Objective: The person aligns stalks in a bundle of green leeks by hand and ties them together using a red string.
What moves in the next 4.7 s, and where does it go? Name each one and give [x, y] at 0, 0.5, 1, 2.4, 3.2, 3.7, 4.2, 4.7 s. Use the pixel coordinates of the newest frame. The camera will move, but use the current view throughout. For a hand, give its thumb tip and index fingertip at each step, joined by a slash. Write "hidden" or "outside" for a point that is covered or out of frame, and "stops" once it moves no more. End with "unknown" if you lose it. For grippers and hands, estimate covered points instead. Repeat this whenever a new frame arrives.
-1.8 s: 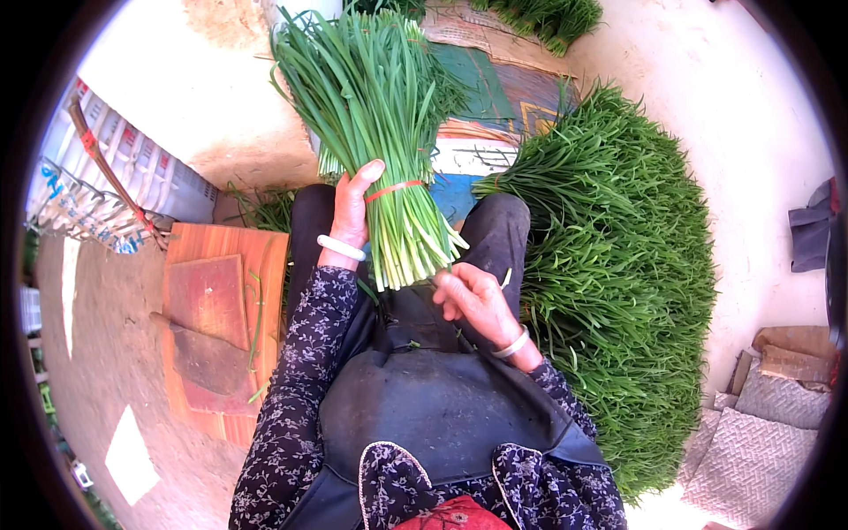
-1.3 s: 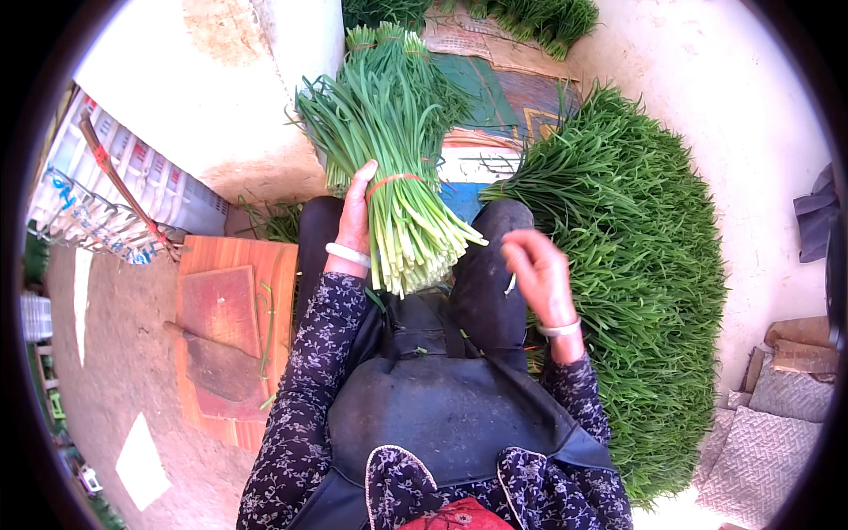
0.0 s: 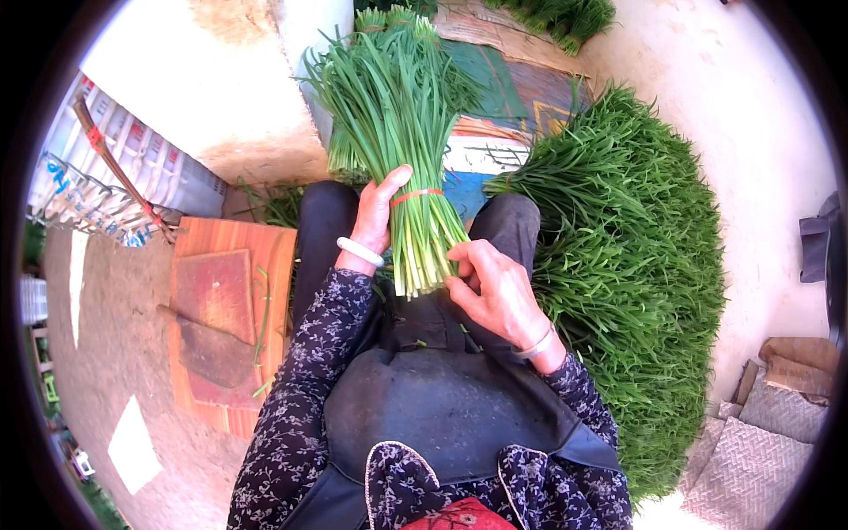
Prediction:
bundle of green leeks tied with red string: [404, 156] [407, 161] [402, 166] [390, 162] [381, 164] [392, 168] [399, 174] [401, 179]
left hand: [402, 167]/[416, 167] [410, 171]/[420, 169] [413, 183]/[414, 173] [368, 176]/[415, 185] [366, 179]/[408, 180] [390, 181]/[405, 176] [402, 187]/[410, 181] [400, 189]/[412, 183]
right hand: [455, 283]/[458, 261] [458, 265]/[463, 256] [456, 256]/[459, 249] [444, 285]/[447, 288] [464, 282]/[464, 273] [438, 269]/[443, 250] [445, 271]/[443, 261] [483, 218]/[488, 213]

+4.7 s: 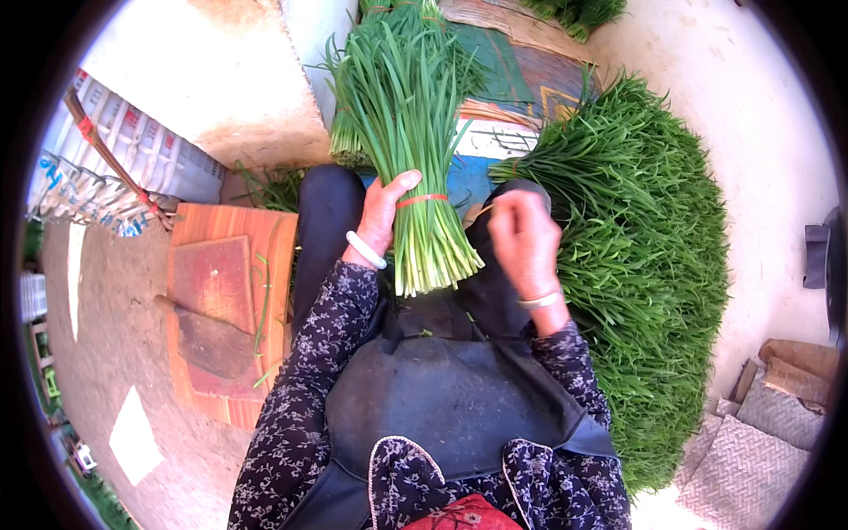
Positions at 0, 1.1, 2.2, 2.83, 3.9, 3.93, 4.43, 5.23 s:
bundle of green leeks tied with red string: [412, 162] [432, 150] [467, 185] [447, 183] [443, 181] [440, 179] [419, 163] [417, 172]
left hand: [411, 172]/[422, 166] [366, 159]/[430, 159] [333, 138]/[340, 132] [420, 194]/[462, 192] [410, 193]/[447, 193] [402, 188]/[445, 190] [407, 169]/[451, 173] [408, 177]/[431, 174]
right hand: [499, 206]/[505, 201] [478, 235]/[452, 197] [515, 225]/[480, 215] [508, 241]/[476, 233] [511, 137]/[518, 133] [515, 145]/[521, 140] [436, 270]/[454, 263] [460, 281]/[473, 280]

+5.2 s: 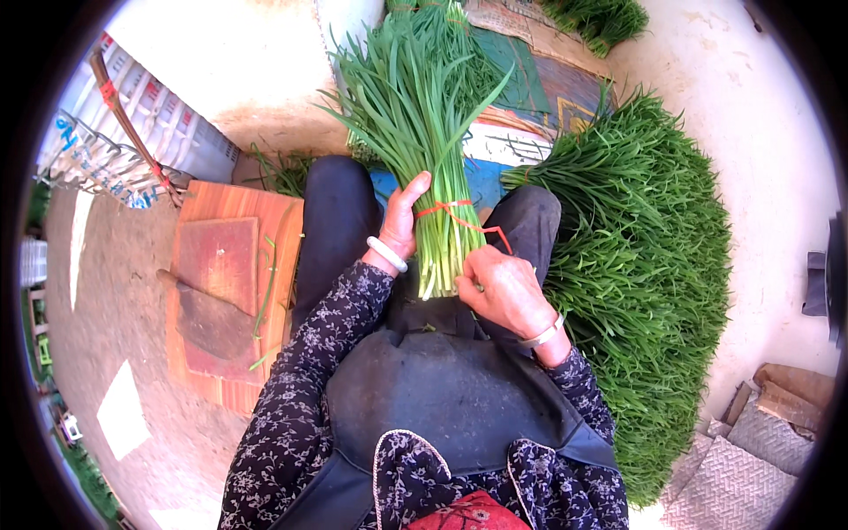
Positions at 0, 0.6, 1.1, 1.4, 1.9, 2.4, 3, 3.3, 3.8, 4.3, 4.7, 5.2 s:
bundle of green leeks tied with red string: [431, 170] [434, 149] [426, 153] [424, 164] [425, 178] [428, 187] [440, 199] [441, 202] [434, 186] [433, 185] [441, 194] [441, 197]
single green leek stalk: hidden hidden hidden hidden hidden hidden hidden [507, 211] [632, 363] hidden hidden hidden
left hand: [422, 173]/[444, 173] [403, 154]/[438, 157] [382, 157]/[454, 163] [395, 155]/[439, 149] [416, 170]/[428, 166] [424, 183]/[431, 174] [418, 176]/[448, 179] [420, 171]/[451, 179] [391, 164]/[421, 161] [392, 160]/[427, 158] [400, 166]/[439, 166] [417, 173]/[456, 179]
right hand: [466, 278]/[479, 279] [475, 316]/[486, 314] [466, 262]/[497, 210] [568, 224]/[555, 180] [527, 202]/[533, 183] [507, 210]/[509, 193] [512, 213]/[518, 212] [516, 212]/[516, 213] [741, 350]/[745, 347] [472, 257]/[480, 224] [472, 286]/[478, 269] [496, 242]/[496, 233]

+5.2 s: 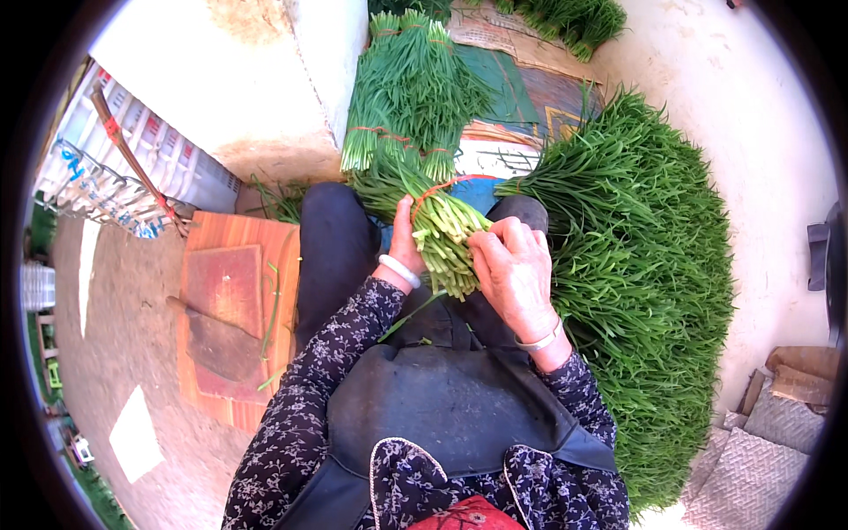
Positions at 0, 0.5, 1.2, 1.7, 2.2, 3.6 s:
bundle of green leeks tied with red string: [427, 215] [417, 183] [457, 198] [480, 246] [507, 298] [522, 299]
left hand: [405, 194]/[443, 196] [402, 194]/[434, 192] [426, 238]/[438, 204] [447, 249]/[456, 228] [463, 292]/[475, 246] [471, 291]/[479, 249]
right hand: [479, 253]/[478, 244] [487, 275]/[498, 236] [460, 248]/[449, 230] [490, 280]/[475, 256] [581, 279]/[582, 262] [588, 335]/[589, 338]

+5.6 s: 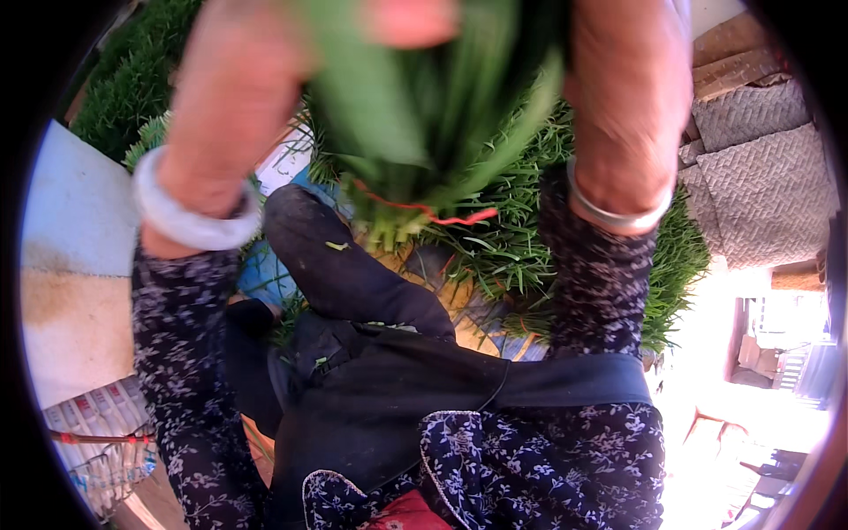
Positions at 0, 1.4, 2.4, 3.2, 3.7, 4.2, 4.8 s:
bundle of green leeks tied with red string: [417, 113] [422, 188] hidden hidden hidden hidden hidden
bundle of green leeks tied with red string: [232, 192] [232, 192] [232, 192] [232, 192] [238, 197] [186, 205] [154, 244]
left hand: [366, 70]/[386, 3] [365, 209]/[364, 190] [172, 259]/[171, 248] [165, 249]/[163, 241] [168, 254]/[168, 248] [166, 246]/[175, 245] [193, 270]/[191, 247]

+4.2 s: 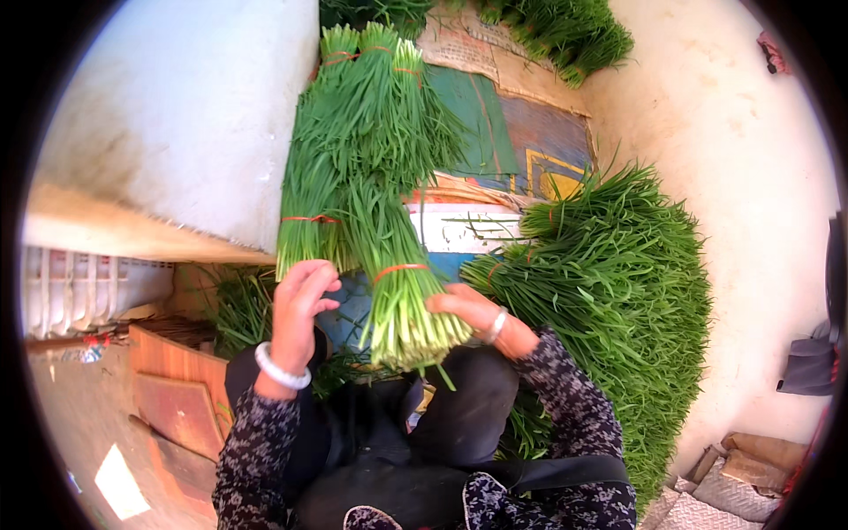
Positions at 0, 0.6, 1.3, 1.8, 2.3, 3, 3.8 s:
bundle of green leeks tied with red string: [392, 258] [335, 333] [386, 325] [399, 342] [392, 354] [398, 350] [360, 368]
left hand: [324, 269]/[329, 265] [357, 376]/[365, 330] [359, 392]/[355, 318] [374, 361]/[372, 329] [357, 346]/[361, 317] [290, 347]/[342, 312] [338, 372]/[360, 329]
right hand: [430, 301]/[417, 310] [412, 434]/[442, 384] [398, 374]/[417, 333] [411, 375]/[420, 355] [407, 410]/[418, 358] [405, 392]/[450, 342] [388, 407]/[413, 349]

